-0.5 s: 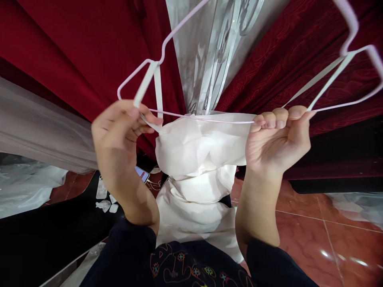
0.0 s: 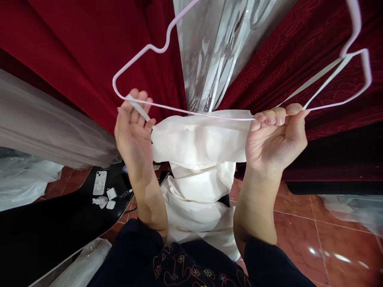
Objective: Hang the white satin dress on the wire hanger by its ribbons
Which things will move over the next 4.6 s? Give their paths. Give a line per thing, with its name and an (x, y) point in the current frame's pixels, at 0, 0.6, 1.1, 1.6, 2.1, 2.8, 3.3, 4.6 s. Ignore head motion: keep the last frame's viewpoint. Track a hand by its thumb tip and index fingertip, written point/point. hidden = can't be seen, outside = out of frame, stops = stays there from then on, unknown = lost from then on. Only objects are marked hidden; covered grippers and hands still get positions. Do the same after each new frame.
pale pink wire hanger: (221, 118) (213, 116) (218, 114) (224, 113) (236, 116) (236, 121) (240, 117) (228, 115)
left hand: (117, 103)/(132, 95) (111, 103)/(131, 111) (110, 97)/(132, 105) (109, 91)/(132, 101) (119, 91)/(138, 103) (155, 87)/(146, 58) (121, 76)/(142, 85) (113, 89)/(134, 106)
right hand: (317, 105)/(293, 117) (304, 101)/(291, 113) (319, 109)/(310, 95) unknown

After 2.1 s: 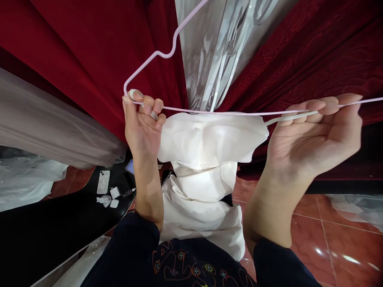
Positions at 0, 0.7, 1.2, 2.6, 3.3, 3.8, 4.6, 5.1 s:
pale pink wire hanger: (239, 113) (239, 118) (244, 114) (232, 112) (233, 118) (228, 119) (222, 114) (224, 111)
left hand: (121, 89)/(140, 101) (156, 84)/(147, 55) (122, 74)/(144, 83) (115, 88)/(136, 105) (142, 106)/(161, 103) (70, 56)/(109, 48) (98, 102)/(139, 113) (120, 99)/(145, 115)
right hand: (354, 106)/(348, 102) (336, 105)/(333, 107) (332, 104)/(327, 106) (375, 137)/(307, 145) (329, 109)/(306, 125) (332, 102)/(307, 118) (322, 102)/(302, 100) (311, 96)/(294, 113)

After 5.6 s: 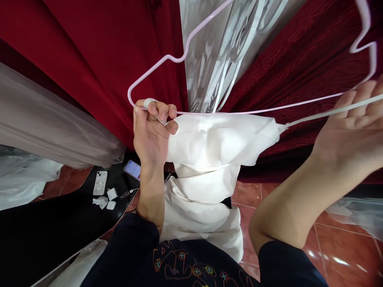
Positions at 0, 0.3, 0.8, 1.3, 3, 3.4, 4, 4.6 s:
pale pink wire hanger: (236, 113) (244, 113) (246, 120) (249, 122) (233, 116) (235, 115) (227, 118) (229, 119)
left hand: (132, 97)/(153, 117) (135, 98)/(154, 116) (131, 112)/(135, 99) (170, 67)/(164, 72) (129, 95)/(139, 97) (135, 98)/(149, 103) (135, 95)/(154, 88) (154, 56)/(177, 47)
right hand: (381, 114)/outside (343, 107)/(318, 95) (343, 107)/(345, 104) (338, 109)/(336, 108) unknown

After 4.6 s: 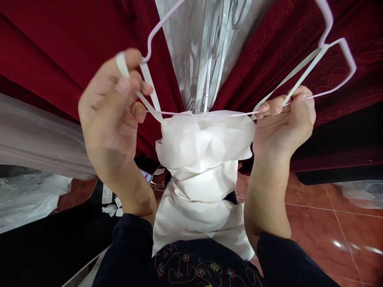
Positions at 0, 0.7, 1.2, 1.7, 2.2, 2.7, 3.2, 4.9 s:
pale pink wire hanger: (218, 116) (201, 115) (219, 114) (213, 114) (227, 112) (233, 114) (238, 116) (219, 114)
left hand: (124, 74)/(142, 63) (112, 108)/(134, 110) (117, 112)/(145, 119) (111, 113)/(146, 122) (121, 115)/(153, 123) (134, 115)/(141, 108) (163, 82)/(160, 69) (103, 105)/(138, 123)
right hand: (303, 94)/(291, 98) (284, 97)/(281, 104) (307, 98)/(306, 97) (353, 98)/(327, 93) (303, 96)/(285, 87) (312, 95)/(325, 90) (308, 97)/(316, 93) (325, 101)/(323, 88)

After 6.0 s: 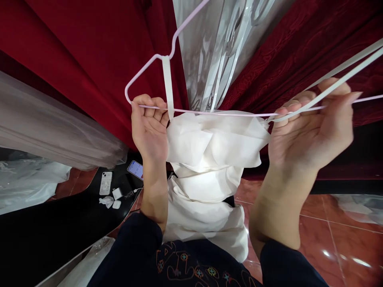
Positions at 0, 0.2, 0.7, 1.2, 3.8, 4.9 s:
pale pink wire hanger: (239, 115) (235, 113) (232, 113) (223, 113) (225, 110) (238, 117)
left hand: (130, 96)/(152, 108) (157, 107)/(171, 108) (96, 62)/(111, 46) (111, 89)/(148, 101) (120, 89)/(153, 109) (165, 96)/(143, 65)
right hand: (356, 93)/(328, 90) (361, 90)/(313, 104) (329, 91)/(302, 106) (335, 86)/(310, 102) unknown

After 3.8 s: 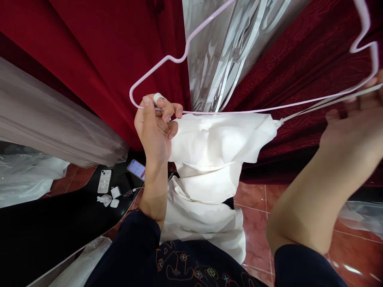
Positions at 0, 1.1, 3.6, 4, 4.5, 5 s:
pale pink wire hanger: (236, 112) (243, 120) (242, 117) (250, 123) (246, 121) (248, 118)
white satin dress with ribbons: (208, 174) (212, 174) (209, 177) (212, 176) (210, 176) (217, 171)
left hand: (136, 86)/(165, 107) (178, 96)/(159, 64) (138, 100)/(147, 113) (144, 99)/(155, 112) (185, 117)/(193, 116) (126, 98)/(131, 82)

